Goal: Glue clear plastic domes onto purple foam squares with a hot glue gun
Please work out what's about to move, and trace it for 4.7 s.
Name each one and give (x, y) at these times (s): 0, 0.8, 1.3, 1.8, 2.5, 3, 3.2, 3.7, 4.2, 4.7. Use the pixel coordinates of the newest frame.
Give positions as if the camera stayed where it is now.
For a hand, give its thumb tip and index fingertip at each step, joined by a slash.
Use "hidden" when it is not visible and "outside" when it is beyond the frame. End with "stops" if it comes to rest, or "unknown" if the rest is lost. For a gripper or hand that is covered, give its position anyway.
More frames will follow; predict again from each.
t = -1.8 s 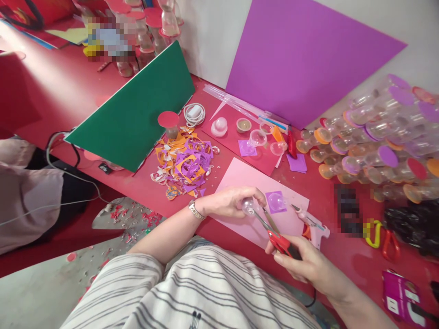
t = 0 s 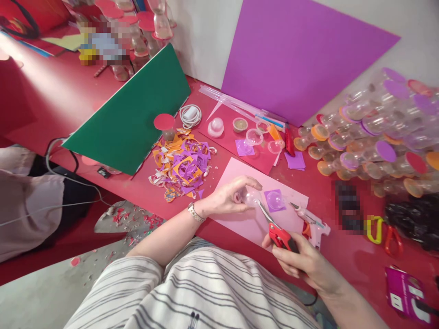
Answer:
red-handled snips: (276, 231) (273, 231) (272, 231) (275, 236) (278, 239) (277, 239) (276, 237) (275, 236) (277, 238) (276, 241)
clear plastic dome: (249, 196) (250, 202) (248, 199) (247, 206) (249, 206) (249, 208) stops
left hand: (255, 210)/(260, 193) (254, 211)/(263, 201) (254, 208)/(261, 197) (246, 213)/(260, 209) (244, 211)/(261, 210) (249, 215)/(262, 213) (250, 214)/(263, 210) (254, 219)/(262, 210) (246, 216)/(261, 210) (248, 216)/(260, 212)
right hand: (268, 248)/(264, 247) (267, 250)/(263, 248) (265, 248)/(262, 246) (269, 252)/(269, 251) (271, 255)/(270, 251) (272, 257)/(269, 252) (272, 256)/(268, 250) (268, 251)/(267, 249) (270, 254)/(269, 250) (272, 257)/(269, 253)

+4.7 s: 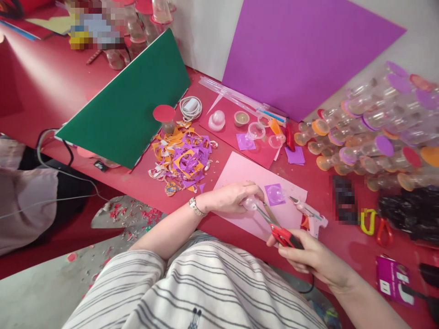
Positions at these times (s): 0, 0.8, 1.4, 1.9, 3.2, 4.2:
clear plastic dome: (250, 203) (254, 192) (254, 195) (251, 197) (252, 196) (249, 202)
left hand: (249, 209)/(262, 205) (259, 204)/(267, 188) (258, 205)/(266, 194) (254, 209)/(265, 199) (248, 204)/(263, 195) (244, 210)/(261, 203)

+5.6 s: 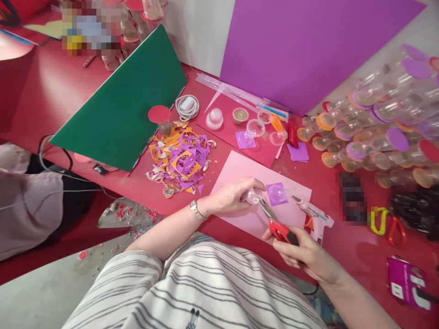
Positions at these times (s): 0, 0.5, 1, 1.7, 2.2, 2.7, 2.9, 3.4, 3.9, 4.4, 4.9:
clear plastic dome: (252, 196) (252, 198) (247, 205) (250, 194) (248, 195) (249, 195) (249, 197) (250, 201) (249, 207) (254, 190) (251, 196)
left hand: (249, 203)/(264, 193) (244, 207)/(263, 198) (237, 211)/(258, 207) (257, 203)/(262, 191) (246, 204)/(260, 196) (245, 202)/(260, 193) (244, 204)/(260, 196) (250, 210)/(262, 202) (244, 215)/(260, 212) (256, 202)/(263, 184) (250, 204)/(262, 194)

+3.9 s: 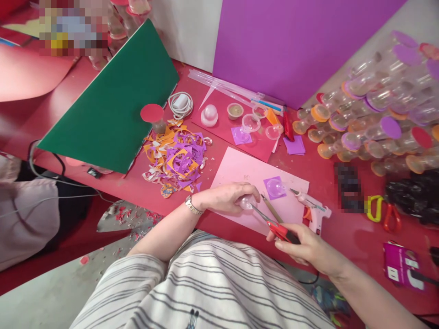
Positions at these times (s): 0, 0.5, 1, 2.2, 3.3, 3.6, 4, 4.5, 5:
red-handled snips: (276, 228) (274, 218) (275, 222) (272, 226) (276, 226) (274, 227) (272, 227) (275, 225) (275, 223)
clear plastic dome: (248, 203) (252, 186) (250, 191) (248, 196) (249, 195) (248, 196) (248, 198) (249, 195) (247, 202)
left hand: (244, 210)/(259, 206) (255, 197)/(261, 179) (249, 200)/(261, 189) (246, 205)/(260, 196) (256, 205)/(260, 194) (247, 201)/(262, 195) (245, 203)/(262, 199) (248, 202)/(258, 196) (244, 210)/(258, 206)
right hand: (271, 243)/(269, 240) (265, 231)/(264, 230) (268, 236)/(266, 234) (267, 238)/(263, 235) (271, 238)/(264, 234) (270, 240)/(262, 236) (269, 242)/(263, 238) (269, 236)/(263, 234) (270, 238)/(264, 236)

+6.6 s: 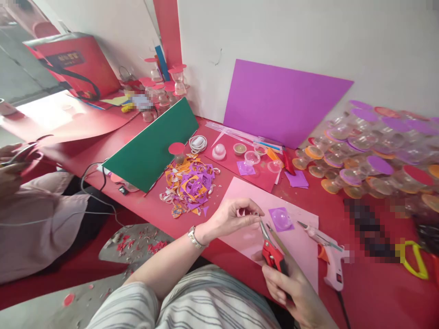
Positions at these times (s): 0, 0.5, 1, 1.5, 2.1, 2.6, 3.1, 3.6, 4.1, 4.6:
red-handled snips: (272, 251) (354, 284) (390, 299) (380, 293) (380, 298) (380, 293) (380, 293) (388, 291) stops
clear plastic dome: hidden (254, 221) (254, 221) (254, 221) (256, 217) (256, 204) (284, 191) (276, 179) (262, 187) (269, 179)
purple foam square with clear dome: (281, 218) (281, 218) (281, 218) (281, 218) (281, 218) (281, 218) (281, 218) (281, 218) (281, 216) (280, 209)
left hand: (267, 221)/(262, 218) (195, 175)/(203, 170) (187, 180)/(193, 171) (230, 212)/(237, 201) (254, 222)/(260, 205) (261, 213)/(263, 199) (294, 206)/(285, 189) (284, 189)/(275, 181) (273, 189)/(265, 189) (268, 188)/(273, 179)
right hand: (261, 264)/(258, 266) (333, 290)/(322, 265) (370, 288)/(406, 292) (372, 287)/(394, 290) (388, 311)/(386, 300) (385, 309)/(378, 297) (385, 308)/(378, 298) (403, 275)/(399, 260) (290, 226)/(288, 217) (285, 210)/(284, 203)

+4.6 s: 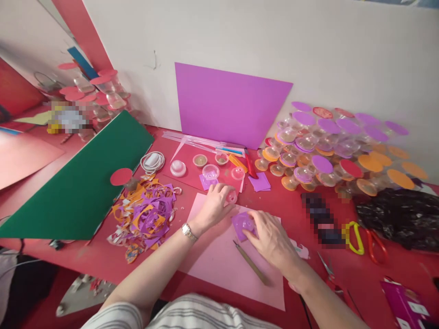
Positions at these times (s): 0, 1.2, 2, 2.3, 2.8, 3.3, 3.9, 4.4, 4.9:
clear plastic dome: (230, 196) (231, 197) (231, 197) (231, 197) (231, 197) (233, 189) (231, 185) (227, 187) (227, 187)
purple foam square with clear dome: (244, 225) (251, 201) stops
left hand: (231, 204)/(235, 193) (208, 251)/(210, 250) (188, 231)/(199, 223) (184, 231)/(194, 220) (201, 230)/(204, 228) (233, 198)/(234, 188) (228, 191)/(233, 181) (215, 210)/(218, 202) (209, 221)/(211, 214)
right hand: (248, 225)/(246, 218) (270, 256)/(265, 245) (242, 277)/(241, 287) (245, 279)/(242, 287) (244, 281)/(238, 284) (259, 286)/(246, 285) (295, 268)/(286, 265) (297, 264)/(291, 261) (292, 272)/(288, 263)

